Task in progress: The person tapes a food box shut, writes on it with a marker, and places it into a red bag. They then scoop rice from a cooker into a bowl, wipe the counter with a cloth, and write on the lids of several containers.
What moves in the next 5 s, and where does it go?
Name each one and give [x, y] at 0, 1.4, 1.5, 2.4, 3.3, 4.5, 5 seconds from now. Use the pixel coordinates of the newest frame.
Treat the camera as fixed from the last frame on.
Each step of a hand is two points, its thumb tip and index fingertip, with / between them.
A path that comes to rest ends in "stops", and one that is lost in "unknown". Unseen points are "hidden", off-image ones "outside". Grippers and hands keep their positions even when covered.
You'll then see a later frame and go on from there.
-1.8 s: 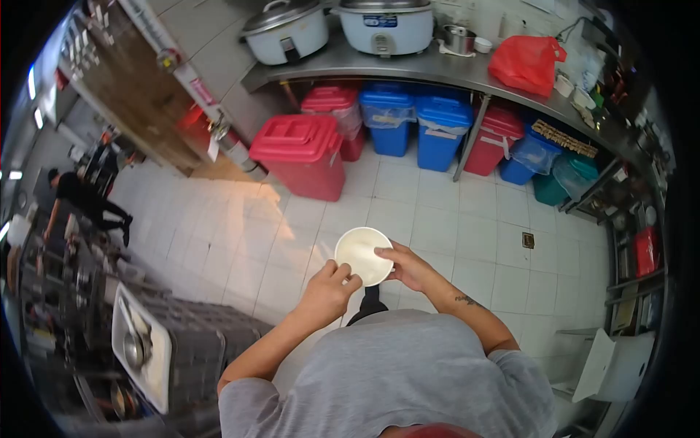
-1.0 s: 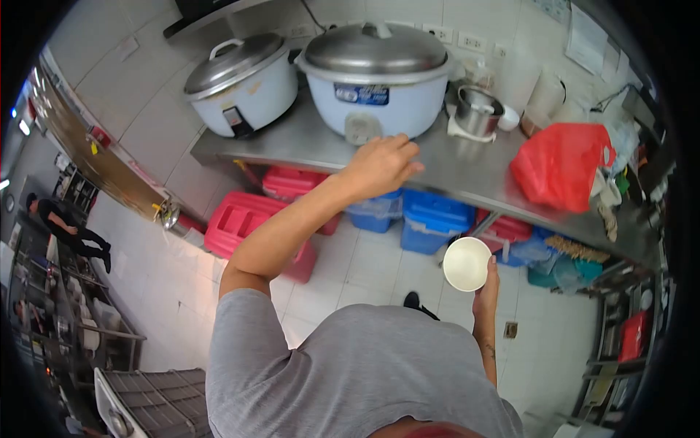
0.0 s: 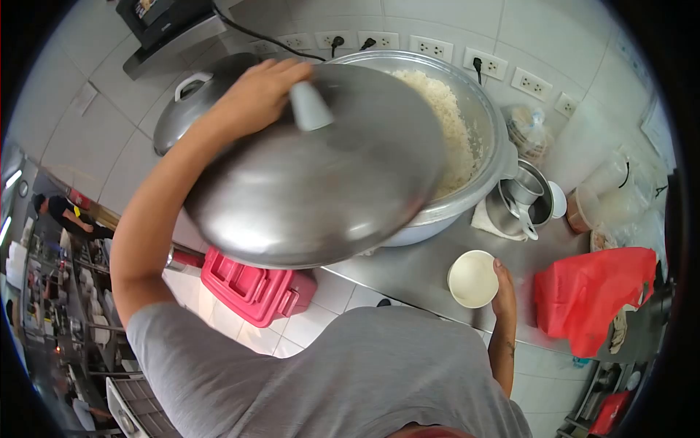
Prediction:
white paper bowl: [474, 278] [498, 273] [498, 275] [511, 277] [505, 248] [485, 258] [539, 121]
large steel rice cooker lid: [315, 162] [289, 88] stops
white plastic rice paddle: hidden [512, 209] [512, 209] [512, 210] [533, 133] [356, 100] [414, 159]
left hand: [283, 90]/[304, 81] [418, 54]/[411, 52] [479, 79]/[475, 78] [527, 218]/[521, 211] [515, 112]/[512, 109] [377, 118]/[380, 112] [401, 171]/[400, 161]
right hand: [500, 260]/[484, 262] [522, 261]/[507, 261] [521, 263]/[507, 261] [534, 272]/[519, 264] [534, 237]/[517, 230] [509, 236]/[455, 223] [586, 142]/[555, 103]

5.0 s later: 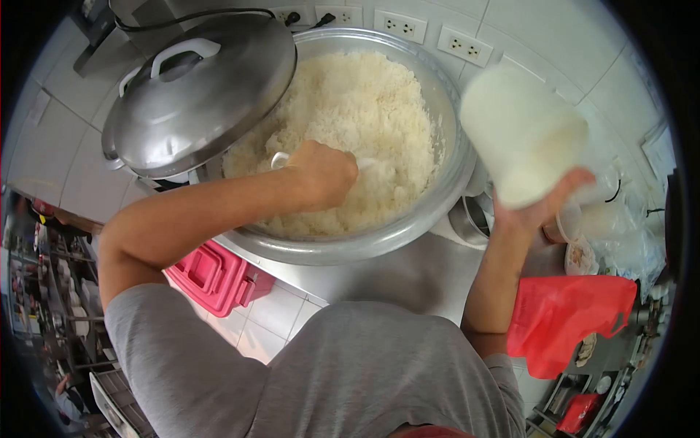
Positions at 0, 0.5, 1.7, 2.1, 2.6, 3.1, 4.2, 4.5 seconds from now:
white paper bowl: [523, 134] [472, 90] [463, 84] [460, 83] [458, 82] [443, 75] [413, 60] [407, 53]
white plastic rice paddle: [355, 164] [363, 94] [352, 154] [317, 86] [355, 148] [342, 197] [349, 83] [357, 90]
left hand: [333, 182]/[335, 168] [346, 106]/[345, 96] [333, 171]/[328, 165] [344, 103]/[343, 100] [327, 160]/[330, 152] [336, 190]/[326, 199] [333, 99]/[334, 92] [340, 108]/[341, 102]
right hand: [583, 174]/[549, 114] [529, 90]/[498, 68] [516, 88]/[491, 71] [514, 85]/[491, 70] [513, 85]/[492, 72] [489, 74]/[475, 65] [442, 40]/[448, 45] [444, 33]/[438, 39]

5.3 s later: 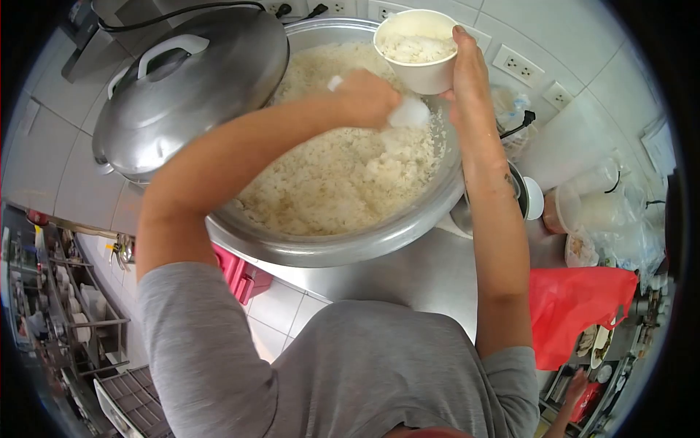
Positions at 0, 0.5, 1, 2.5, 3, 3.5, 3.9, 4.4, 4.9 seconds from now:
white paper bowl: [418, 50] [418, 49] [416, 51] [410, 52] [407, 52] [402, 69] [396, 69] [396, 56] [385, 68]
white plastic rice paddle: [402, 109] [382, 192] [404, 137] [336, 124] [343, 183] [355, 27] [342, 4] [317, 13] [362, 61]
left hand: [372, 112]/[375, 105] [343, 178]/[346, 173] [377, 141]/[378, 136] [382, 146]/[375, 141] [345, 178]/[330, 185] [327, 53]/[319, 45] [303, 46]/[309, 7] [279, 70]/[289, 41] [303, 110]/[325, 78]
right hand: [458, 28]/[443, 32] [457, 26]/[442, 33] [454, 33]/[442, 41] [446, 33]/[439, 45] [444, 30]/[433, 38] [426, 38]/[412, 48] [429, 38]/[414, 52] [436, 33]/[415, 44] [425, 38]/[410, 44]

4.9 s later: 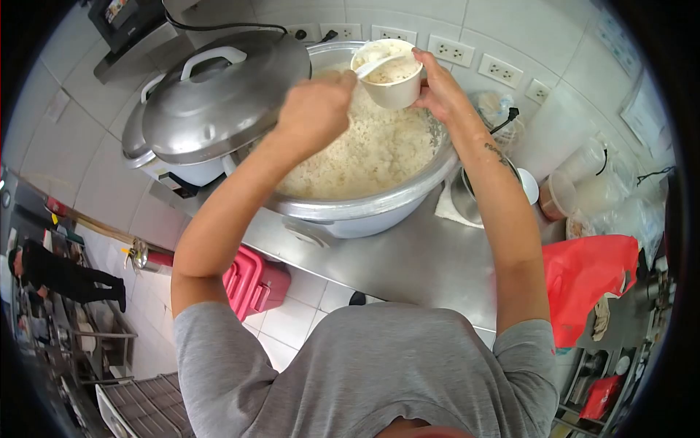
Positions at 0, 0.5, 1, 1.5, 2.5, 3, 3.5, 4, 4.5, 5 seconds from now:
white paper bowl: [389, 74] [389, 80] [398, 80] [443, 108] [482, 258] [458, 251] [453, 258] [452, 252] [452, 266] [470, 295]
large steel rice cooker lid: [224, 94] [224, 94] [224, 94] [224, 94] [224, 94] [224, 94] [224, 94] [224, 94] [239, 95] [329, 139]
white plastic rice paddle: [374, 66] [366, 62] [348, 36] [353, 85] [502, 268] [474, 242] [416, 219] [295, 109] [227, 59] [333, 71]
left hand: [333, 100]/[348, 78] [329, 94]/[349, 71] [330, 78]/[336, 70] [333, 117]/[340, 122] [456, 274]/[467, 264] [416, 264]/[441, 246] [387, 251]/[385, 249] [263, 147]/[256, 113] [195, 64]/[208, 42] [283, 68]/[309, 50]
right hand: [416, 49]/[406, 56] [420, 55]/[403, 63] [431, 62]/[411, 68] [491, 87]/[453, 80] [515, 254]/[499, 237] [491, 251]/[474, 238] [489, 259]/[467, 242] [487, 256]/[468, 240] [480, 269]/[465, 260] [496, 307]/[484, 291]

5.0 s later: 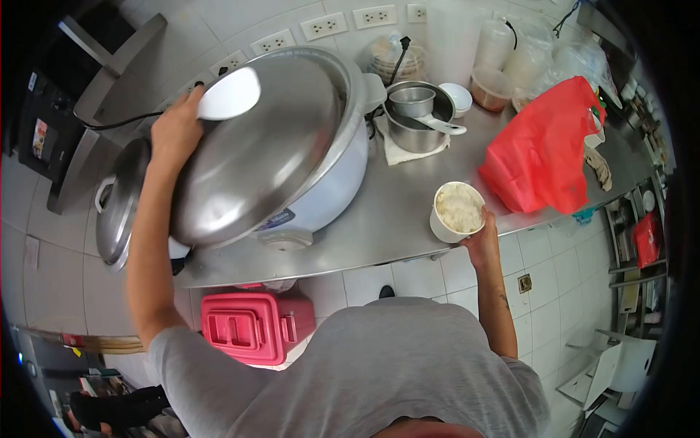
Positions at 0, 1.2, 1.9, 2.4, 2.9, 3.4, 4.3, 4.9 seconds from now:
white paper bowl: [457, 211] [579, 286] [578, 272] [598, 295] [616, 232] [622, 196] [628, 173] [617, 161]
large steel rice cooker lid: [254, 151] [256, 110] [266, 110] stops
white plastic rice paddle: [225, 96] [230, 77] [394, 56] [415, 90] [430, 118] stops
beige wiping cloth: [598, 168] [598, 168] [598, 168] [598, 168] [598, 168] [598, 168] [601, 172] [616, 171]
left hand: [188, 117]/[200, 92] [203, 97]/[209, 76] [365, 64]/[373, 44] [462, 96]/[458, 88] [621, 230]/[624, 224] [627, 185]/[628, 183] [601, 159]/[597, 159] [619, 164]/[618, 162]
right hand: [486, 207]/[468, 202] [598, 296]/[587, 288] [594, 282]/[583, 273] [613, 308]/[604, 299] [628, 242]/[617, 238] [633, 201]/[623, 195] [633, 165]/[625, 164] [623, 156]/[613, 155]

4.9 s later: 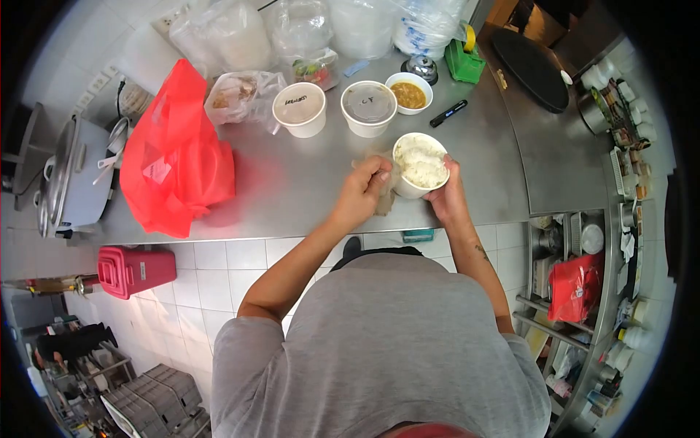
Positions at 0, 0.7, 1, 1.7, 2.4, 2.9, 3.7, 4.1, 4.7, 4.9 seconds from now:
white paper bowl: [419, 165] [425, 156] [446, 155] [457, 171] [461, 157] [466, 166] [466, 157] stops
beige wiping cloth: [382, 186] [372, 180] [345, 193] [382, 182] [376, 195] [386, 167] [291, 249] [413, 235] [504, 182] [524, 260]
left hand: [385, 175]/[387, 170] [387, 203]/[389, 199] [317, 154]/[319, 155] [374, 145]/[388, 144] [390, 209]/[401, 198] [395, 142]/[398, 128] [292, 215]/[282, 204] [379, 214]/[373, 194] [426, 235]/[428, 227] [380, 198]/[377, 194]
right hand: [447, 156]/[425, 152] [459, 149]/[436, 142] [476, 151]/[460, 147] [491, 162]/[467, 155] [489, 157]/[480, 153] [495, 173]/[496, 154] [416, 185]/[414, 161] [424, 219]/[407, 204] [493, 187]/[486, 175] [524, 251]/[518, 240]

